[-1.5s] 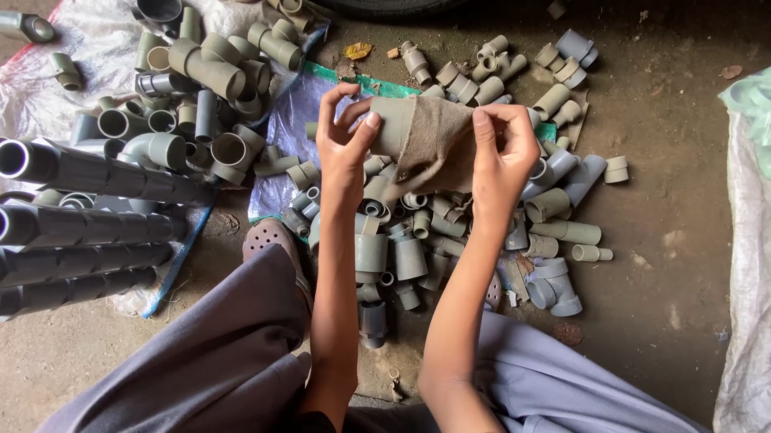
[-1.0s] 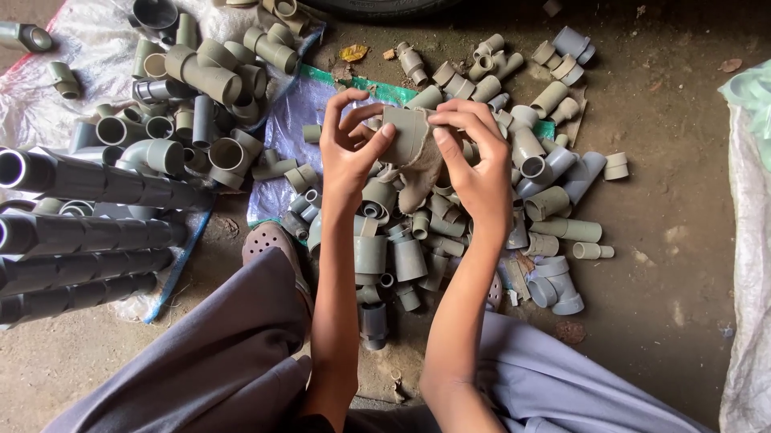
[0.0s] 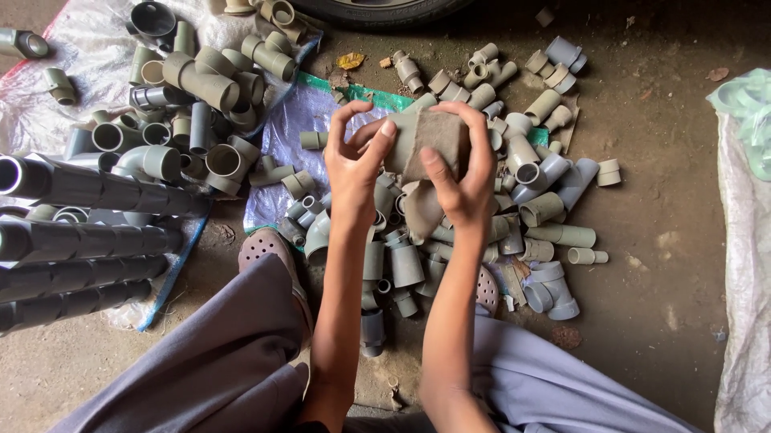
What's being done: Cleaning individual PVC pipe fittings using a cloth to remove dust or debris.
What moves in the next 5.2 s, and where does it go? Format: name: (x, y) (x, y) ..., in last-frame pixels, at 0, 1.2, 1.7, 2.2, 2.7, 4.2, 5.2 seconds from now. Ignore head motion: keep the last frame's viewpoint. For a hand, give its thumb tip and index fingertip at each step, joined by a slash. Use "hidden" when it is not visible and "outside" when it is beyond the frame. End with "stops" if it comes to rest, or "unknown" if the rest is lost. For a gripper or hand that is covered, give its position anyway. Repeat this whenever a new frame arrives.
large grey PVC coupling: (422, 141) (565, 180) hidden (634, 250) (479, 119) (519, 108) (565, 109)
brown cloth rag: (434, 162) (562, 210) hidden outside (501, 154) (552, 120) (558, 171)
left hand: (392, 124)/(370, 105) (554, 215)/(523, 106) unknown
right hand: (421, 149)/(440, 106) (646, 153)/(605, 118) unknown

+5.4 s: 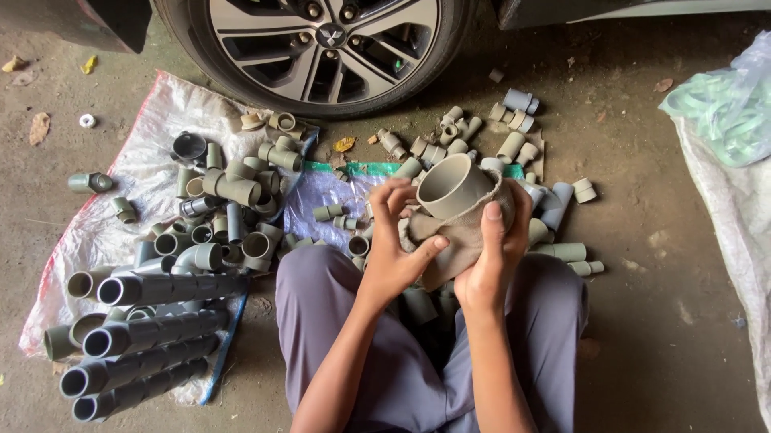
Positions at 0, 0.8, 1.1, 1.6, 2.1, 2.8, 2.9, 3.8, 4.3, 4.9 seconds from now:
large grey PVC coupling: (460, 200) (434, 205) (412, 207) (420, 215) (413, 224) (444, 201) (432, 200) (411, 223) (399, 233) (401, 224)
brown cloth rag: (453, 239) (432, 230) (408, 230) (398, 234) (393, 239) (432, 212) (417, 210) (395, 229) (386, 235) (383, 225)
left hand: (449, 239)/(405, 180) (390, 200)/(396, 208) (374, 192)/(378, 199) (376, 197)/(375, 207) (362, 196)/(361, 203) (458, 243)/(424, 182) (448, 240)/(402, 180) (432, 270)/(395, 165) (413, 270)/(388, 189) (386, 229)/(394, 185)
right hand: (500, 205)/(506, 181) (475, 191)/(470, 174) (444, 211)/(461, 167) (429, 210)/(424, 179) (428, 217)/(419, 189) (465, 185)/(457, 166) (449, 195)/(457, 163) (415, 230)/(427, 185) (414, 250)/(422, 186) (418, 229)/(425, 192)

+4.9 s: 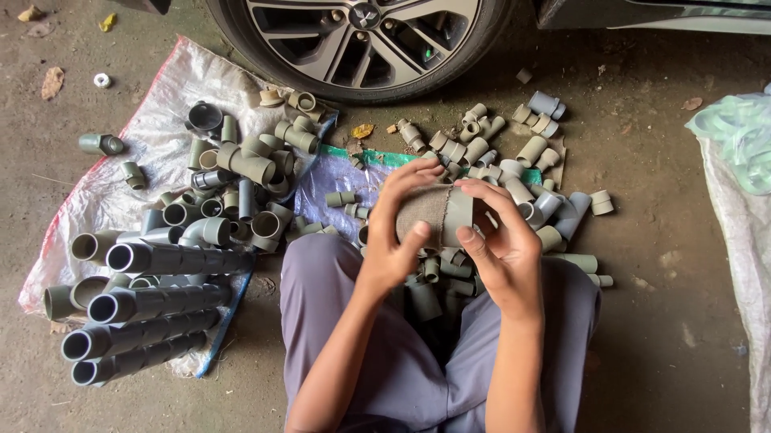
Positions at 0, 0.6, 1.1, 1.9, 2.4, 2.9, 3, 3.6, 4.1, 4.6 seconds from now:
large grey PVC coupling: (438, 218) (417, 217) (423, 214) (411, 211) (423, 219) (414, 212) (414, 210) (428, 220) (417, 214) (428, 224)
brown cloth rag: (422, 216) (398, 227) (398, 215) (395, 228) (402, 221) (396, 225) (397, 236) (406, 217) (402, 241) (406, 225)
left hand: (426, 221)/(436, 176) (395, 181)/(415, 179) (402, 186)/(413, 182) (389, 174)/(411, 177) (393, 192)/(413, 186) (379, 183)/(402, 176) (379, 180)/(402, 173) (402, 206)/(416, 189) (387, 187)/(410, 178) (406, 225)/(417, 199)
right hand: (457, 224)/(465, 187) (407, 243)/(438, 187) (443, 200)/(444, 185) (411, 221)/(418, 197) (444, 210)/(444, 193) (417, 240)/(438, 181) (418, 237)/(433, 182) (450, 208)/(440, 207) (422, 240)/(443, 185) (454, 208)/(436, 222)

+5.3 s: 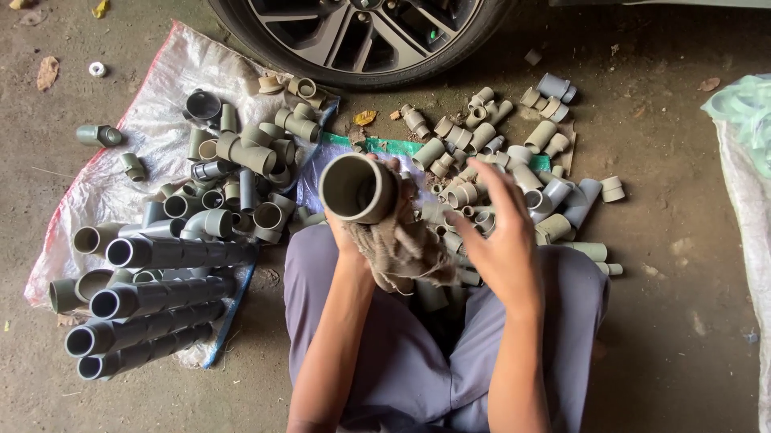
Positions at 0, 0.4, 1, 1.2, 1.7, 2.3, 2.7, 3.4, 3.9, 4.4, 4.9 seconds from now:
large grey PVC coupling: (360, 191) (373, 192) (431, 214) (443, 227) (494, 202) (540, 217) (477, 232) (475, 223) (494, 235) (445, 222) (429, 220)
brown cloth rag: (398, 249) (400, 244) (420, 262) (428, 276) (455, 258) (460, 237) (434, 215) (450, 230) (472, 241) (425, 242) (405, 227)
left hand: (356, 172)/(376, 172) (362, 174)/(378, 178) (419, 179)/(433, 187) (432, 182)/(451, 189) (443, 186)/(473, 183) (446, 189)/(480, 182) (407, 185)/(440, 180) (453, 209)/(470, 199) (478, 242)/(497, 212) (417, 200)/(438, 191) (391, 207)/(418, 186)
right hand: (446, 211)/(471, 158) (477, 190)/(486, 161) (407, 244)/(445, 184) (416, 261)/(464, 195) (493, 211)/(531, 163) (494, 250)/(568, 173) (442, 261)/(479, 199) (459, 229)/(487, 194) (518, 197)/(508, 186) (461, 222)/(467, 181) (443, 238)/(429, 215)

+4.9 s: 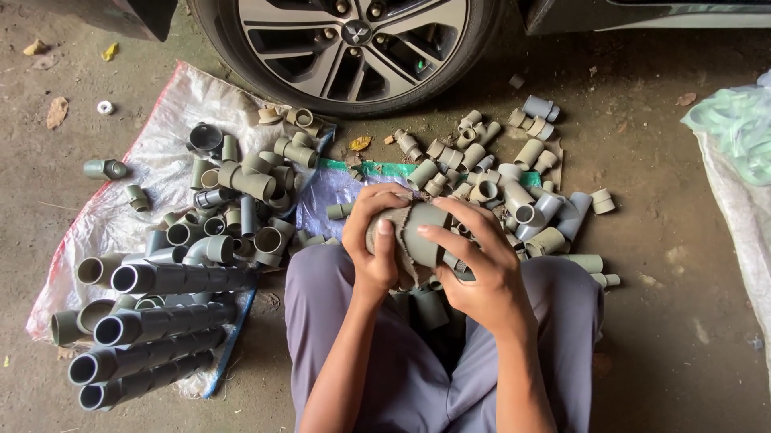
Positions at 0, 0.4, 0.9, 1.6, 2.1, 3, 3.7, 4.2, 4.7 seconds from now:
large grey PVC coupling: (417, 233) (436, 235) (446, 236) (446, 239) (443, 237) (429, 222) (428, 221) (426, 222) (427, 229)
brown cloth rag: (395, 241) (413, 241) (420, 248) (423, 245) (420, 245) (405, 225) (407, 235) stops
left hand: (381, 222)/(405, 203) (409, 241)/(421, 216) (415, 243)/(428, 212) (420, 254)/(433, 219) (416, 249)/(430, 215) (396, 211)/(415, 191) (382, 202)/(410, 189) (384, 202)/(409, 190) (392, 199)/(417, 191)
right hand: (432, 251)/(417, 228) (440, 249)/(444, 202) (461, 245)/(462, 198) (451, 262)/(457, 201) (473, 236)/(460, 210) (446, 231)/(451, 189) (439, 250)/(455, 191) (438, 252)/(453, 195) (444, 264)/(442, 217)

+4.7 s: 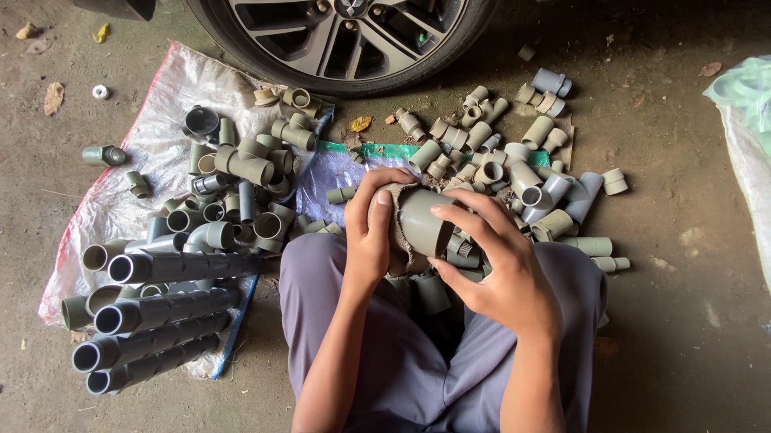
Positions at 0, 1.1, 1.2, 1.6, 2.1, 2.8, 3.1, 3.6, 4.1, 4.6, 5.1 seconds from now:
large grey PVC coupling: (419, 221) (415, 220) (412, 221) (411, 222) (408, 219) (403, 218) (404, 219) (408, 222) (414, 229) (410, 230) (407, 231)
brown cloth rag: (395, 233) (389, 227) (387, 228) (384, 227) (380, 223) (375, 226) (376, 227) (379, 231) stops
left hand: (381, 189)/(409, 180) (371, 194)/(398, 183) (367, 194)/(395, 183) (363, 195)/(394, 181) (356, 194)/(387, 180) (351, 191)/(380, 179) (350, 197)/(380, 185) (354, 205)/(383, 187) (361, 220)/(388, 197) (356, 221)/(387, 200) (355, 217)/(385, 200)
right hand: (437, 259)/(433, 210) (425, 258)/(441, 200) (427, 256)/(435, 204) (422, 257)/(441, 201) (421, 257)/(437, 202) (421, 254)/(433, 196) (418, 258)/(435, 197) (412, 261)/(434, 195) (410, 268)/(434, 194) (414, 265)/(437, 202) (419, 269)/(432, 219)

